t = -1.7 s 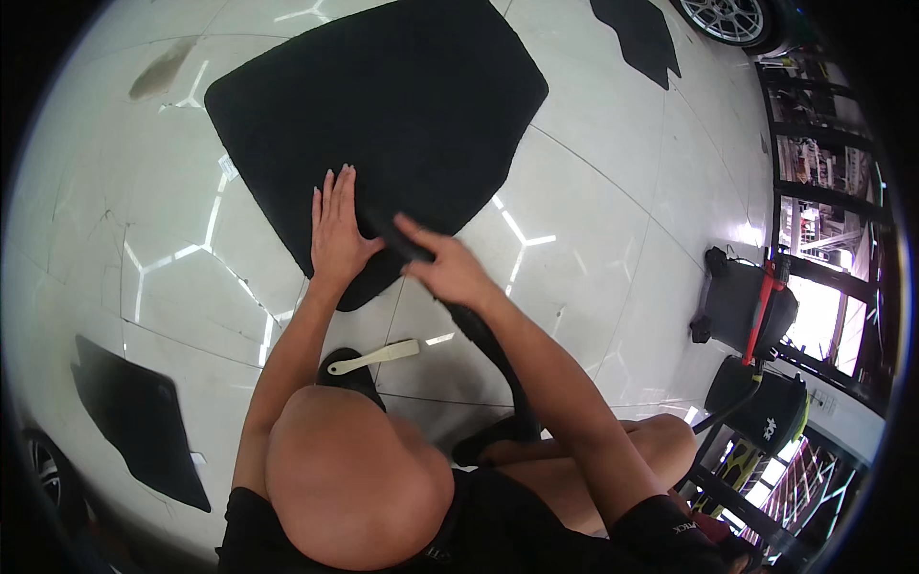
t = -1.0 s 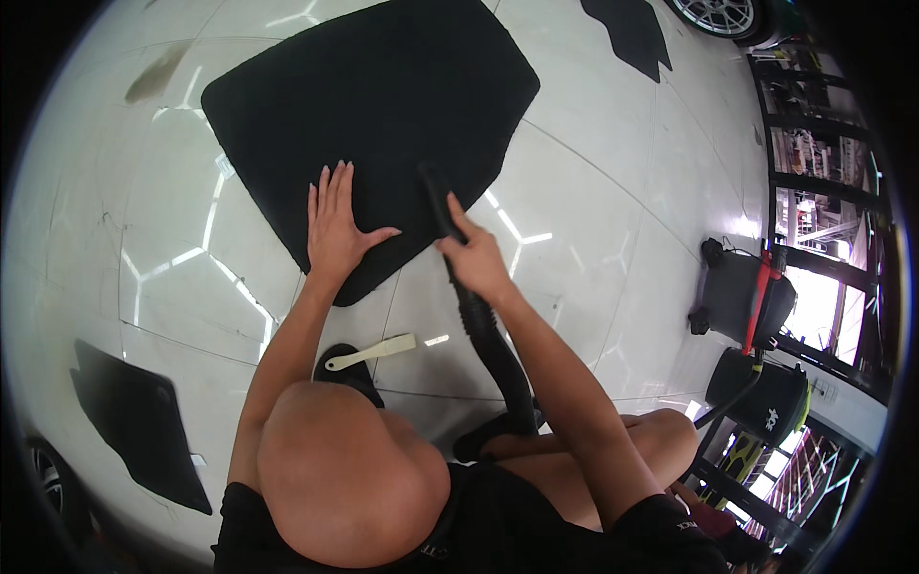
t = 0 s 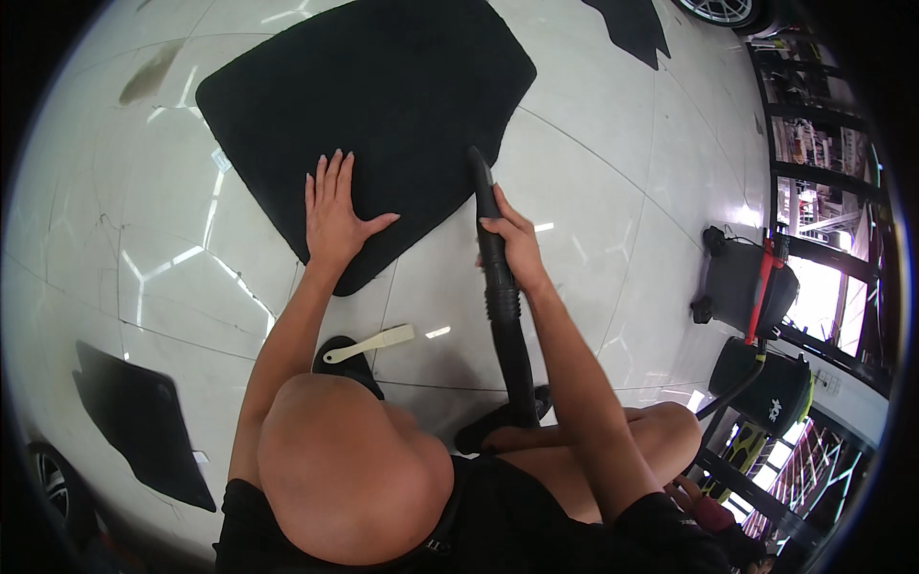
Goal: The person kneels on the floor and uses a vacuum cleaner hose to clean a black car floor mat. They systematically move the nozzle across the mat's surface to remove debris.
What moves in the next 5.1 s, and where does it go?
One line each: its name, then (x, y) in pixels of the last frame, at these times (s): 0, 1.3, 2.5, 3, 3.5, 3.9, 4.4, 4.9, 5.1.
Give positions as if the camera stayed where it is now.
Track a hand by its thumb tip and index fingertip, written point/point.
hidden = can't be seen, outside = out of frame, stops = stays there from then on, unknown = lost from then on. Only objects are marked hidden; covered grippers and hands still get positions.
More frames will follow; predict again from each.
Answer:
black vacuum hose with nozzle: (501, 294) (522, 305) (505, 300) (535, 322) (534, 286) (554, 279) (469, 317) (470, 307) (473, 323)
left hand: (395, 215)/(347, 154) (391, 252)/(376, 164) (389, 252)/(370, 169) (392, 252)/(376, 166) (395, 250)/(377, 166) unknown
right hand: (485, 222)/(492, 186) (488, 251)/(492, 209) (476, 240)/(483, 198) (487, 278)/(472, 229) (502, 219)/(509, 182) (564, 202)/(554, 177) (433, 263)/(437, 220) (442, 242)/(451, 199) (431, 261)/(435, 209)

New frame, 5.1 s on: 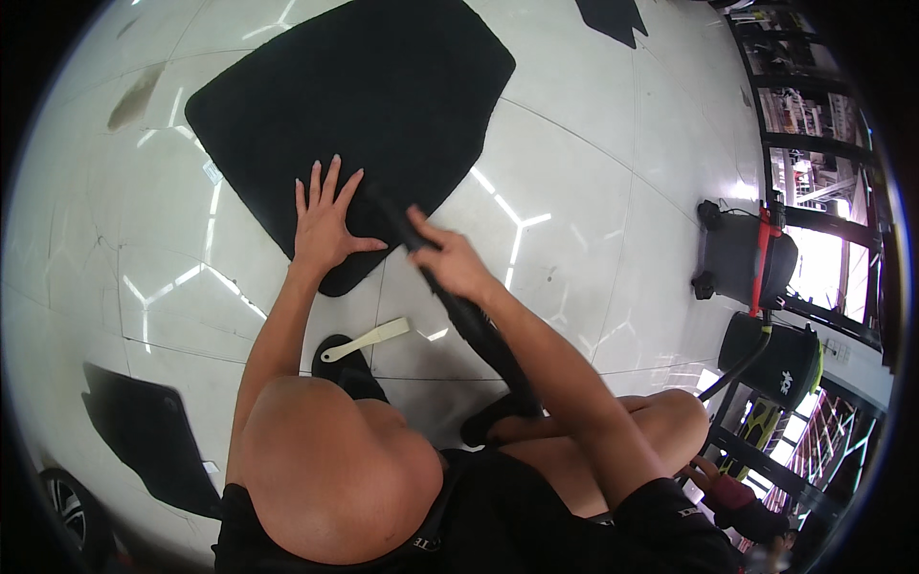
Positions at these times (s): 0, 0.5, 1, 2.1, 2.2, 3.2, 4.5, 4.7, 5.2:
black vacuum hose with nozzle: (462, 313) (470, 295) (469, 299) (465, 309) (469, 304) (487, 285) (478, 352) (502, 316) (464, 337)
right hand: (416, 255)/(416, 205) (429, 237)/(433, 201) (433, 240)/(438, 203) (432, 223)/(438, 203) (432, 223)/(439, 200) (447, 229)/(443, 205) (444, 281)/(441, 237) (457, 272)/(458, 229) (419, 276)/(411, 230)

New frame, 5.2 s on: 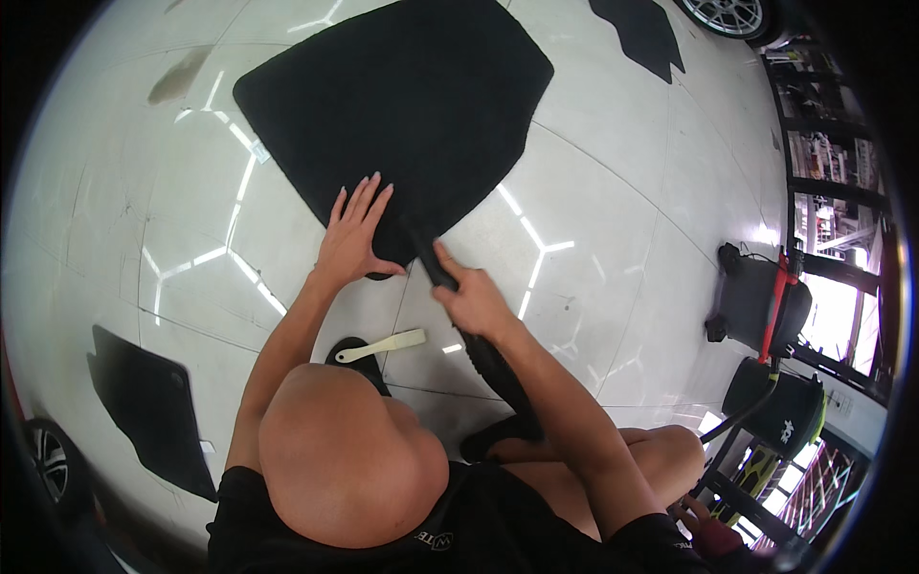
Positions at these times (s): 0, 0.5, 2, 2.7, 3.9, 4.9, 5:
black vacuum hose with nozzle: (484, 353) (500, 321) (486, 345) (441, 319) (511, 305) (494, 351) (479, 369)
left hand: (403, 272)/(391, 185) (406, 266)/(390, 179) (406, 265)/(386, 178) (380, 253)/(372, 175) (400, 256)/(378, 178) (408, 255)/(392, 180) (407, 255)/(392, 181)
right hand: (449, 287)/(447, 240) (452, 270)/(452, 228) (439, 282)/(437, 234) (415, 262)/(419, 213) (479, 254)/(481, 212) (453, 290)/(454, 241) (437, 306)/(430, 253)

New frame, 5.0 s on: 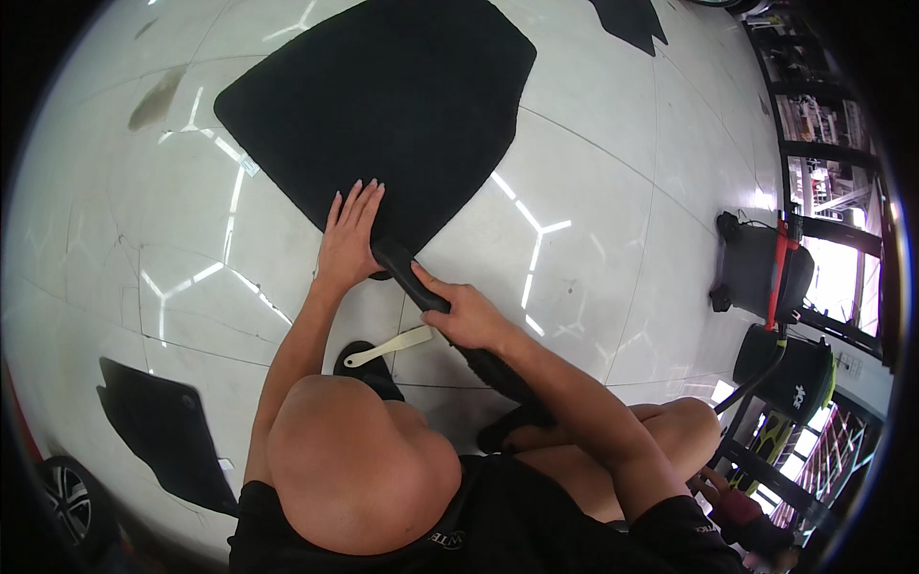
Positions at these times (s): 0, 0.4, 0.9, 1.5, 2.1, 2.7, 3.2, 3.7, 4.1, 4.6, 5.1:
black vacuum hose with nozzle: (485, 362) (490, 340) (493, 309) (476, 301) (523, 287) (487, 293) (496, 297) (464, 327) (494, 302) (521, 288) (495, 303)
left hand: (401, 254)/(379, 182) (402, 257)/(381, 183) (404, 256)/(378, 181) (406, 241)/(380, 170) (410, 259)/(392, 202) (430, 248)/(422, 209) unknown
right hand: (437, 303)/(424, 251) (433, 291)/(429, 240) (447, 241)/(445, 195) (427, 240)/(428, 196) (468, 226)/(458, 186) (448, 226)/(451, 187) (445, 236)/(448, 193) (425, 258)/(426, 214) (464, 221)/(459, 190) (526, 206)/(513, 183) (443, 228)/(450, 185)

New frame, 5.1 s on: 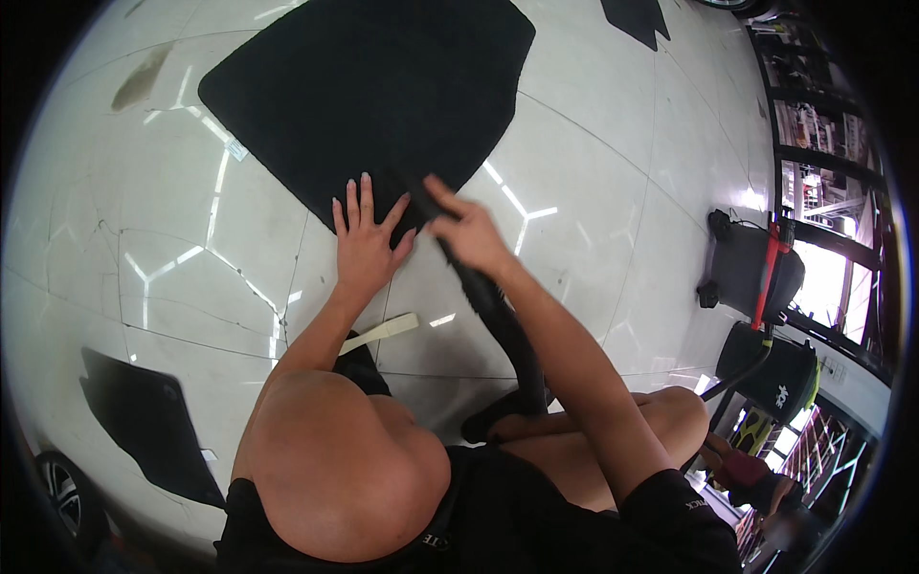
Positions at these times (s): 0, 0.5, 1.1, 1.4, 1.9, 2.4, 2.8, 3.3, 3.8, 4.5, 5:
black vacuum hose with nozzle: (482, 293) (487, 291) (489, 271) (476, 266) (501, 269) (476, 274) (496, 265) (456, 245) (470, 247) (486, 243) (462, 263)
right hand: (432, 215)/(440, 171) (434, 216)/(440, 176) (449, 211)/(454, 177) (447, 200)/(452, 164) (472, 204)/(472, 164) (437, 216)/(437, 172) (443, 193)/(442, 150) (404, 174)/(408, 139) (425, 177)/(425, 143) (435, 173)/(426, 136) (409, 205)/(399, 174)

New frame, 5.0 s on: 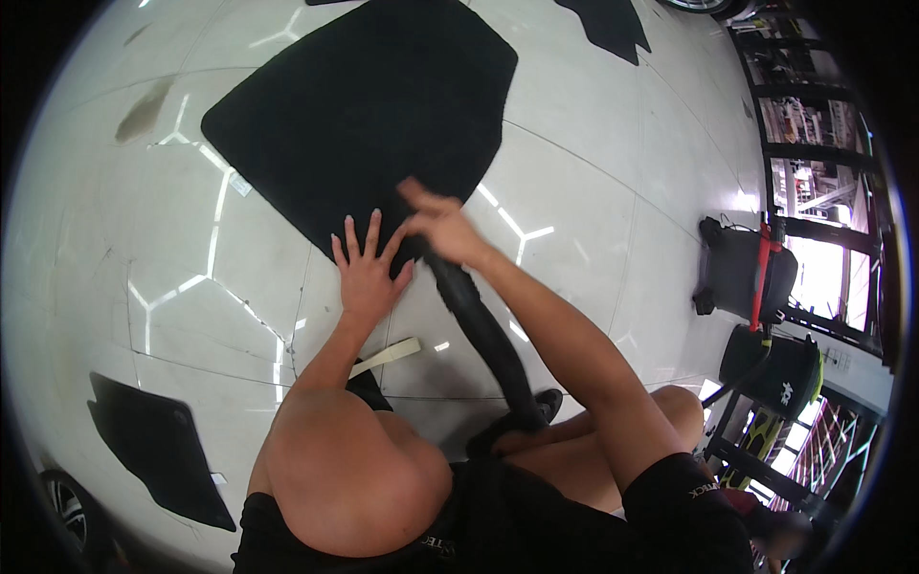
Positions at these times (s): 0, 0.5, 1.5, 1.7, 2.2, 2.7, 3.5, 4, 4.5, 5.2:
black vacuum hose with nozzle: (457, 288) (492, 287) (490, 312) (500, 291) (507, 323) (465, 377) (458, 364) (451, 355) (459, 345) (475, 342)
left hand: (402, 266)/(397, 230) (405, 267)/(395, 233) (400, 277)/(416, 257) (405, 276)/(425, 253) (359, 267)/(325, 215) (367, 287)/(320, 214) (366, 282)/(321, 217) (368, 266)/(322, 209) (367, 266)/(311, 204) (369, 264)/(305, 204)
right hand: (404, 235)/(392, 206) (434, 233)/(426, 197) (438, 266)/(417, 224) (466, 236)/(460, 197) (474, 261)/(471, 213) (409, 326)/(393, 279) (398, 314)/(383, 260) (389, 299)/(380, 243) (395, 297)/(380, 244) (405, 295)/(384, 245)

